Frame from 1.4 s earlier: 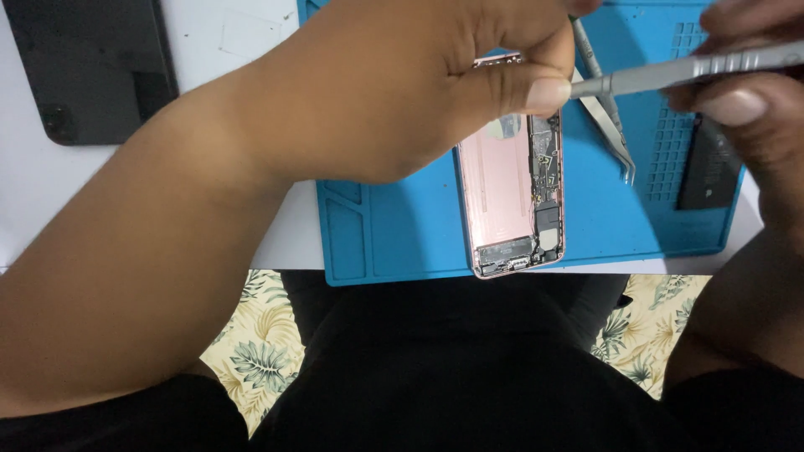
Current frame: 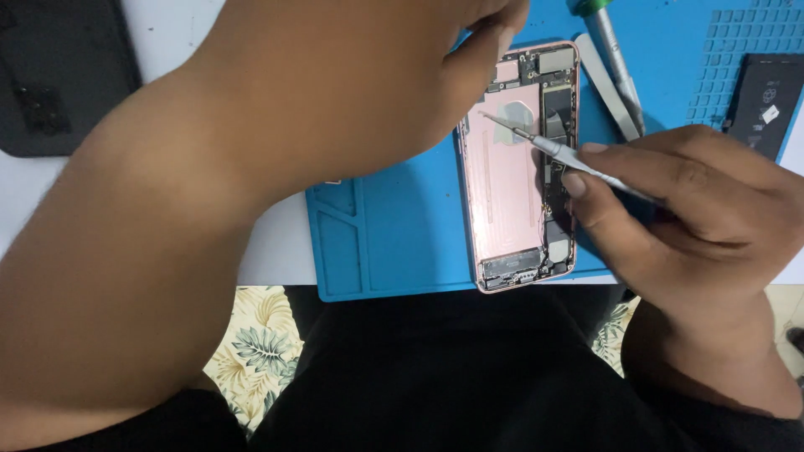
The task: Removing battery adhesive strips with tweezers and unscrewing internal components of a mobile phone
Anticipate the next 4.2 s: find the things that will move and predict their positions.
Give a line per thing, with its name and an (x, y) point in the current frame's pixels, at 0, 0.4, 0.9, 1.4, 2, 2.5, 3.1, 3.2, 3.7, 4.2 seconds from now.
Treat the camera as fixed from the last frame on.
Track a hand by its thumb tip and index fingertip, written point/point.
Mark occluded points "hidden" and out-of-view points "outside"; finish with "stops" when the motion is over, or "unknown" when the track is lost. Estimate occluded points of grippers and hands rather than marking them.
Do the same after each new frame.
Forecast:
silver precision screwdriver: (588, 168) (587, 169) (589, 169) (590, 172) (589, 172) (578, 149) (582, 136) (584, 135) (584, 126) (604, 126)
left hand: (472, 30)/(470, 4) (472, 24)/(425, 57) (468, 33)/(417, 65) (466, 31)/(416, 72) (471, 37)/(423, 71) (456, 39)/(432, 61) (461, 40)/(440, 56) (464, 45)/(446, 45) (456, 38)/(445, 58) (478, 52)/(463, 60)
right hand: (567, 172)/(591, 153) (564, 172)/(592, 154) (566, 170)/(590, 152) (567, 171)/(591, 160) (567, 176)/(593, 161) (564, 157)/(586, 137) (570, 144)/(590, 126) (573, 141)/(594, 121) (571, 138)/(592, 115) (587, 143)/(620, 116)

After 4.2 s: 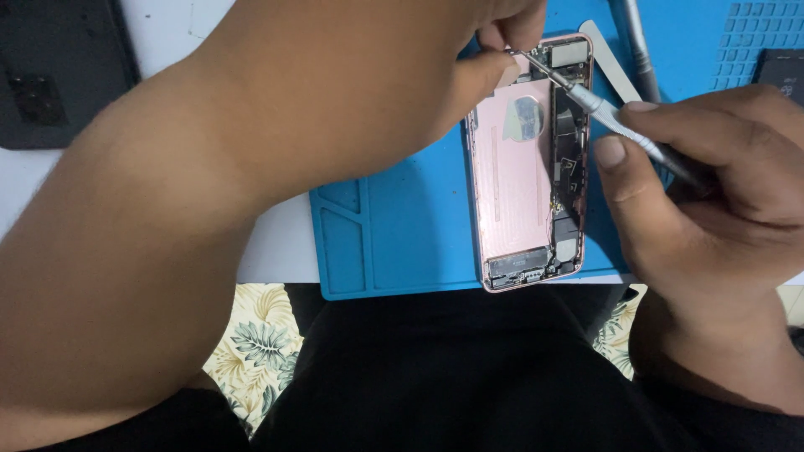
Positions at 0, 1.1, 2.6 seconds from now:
silver precision screwdriver: (618, 123) (778, 28) (763, 46)
left hand: (492, 45)/(477, 54) (583, 66)/(587, 53) (606, 94)/(612, 72)
right hand: (600, 140)/(635, 113) outside (775, 58)/(746, 8)

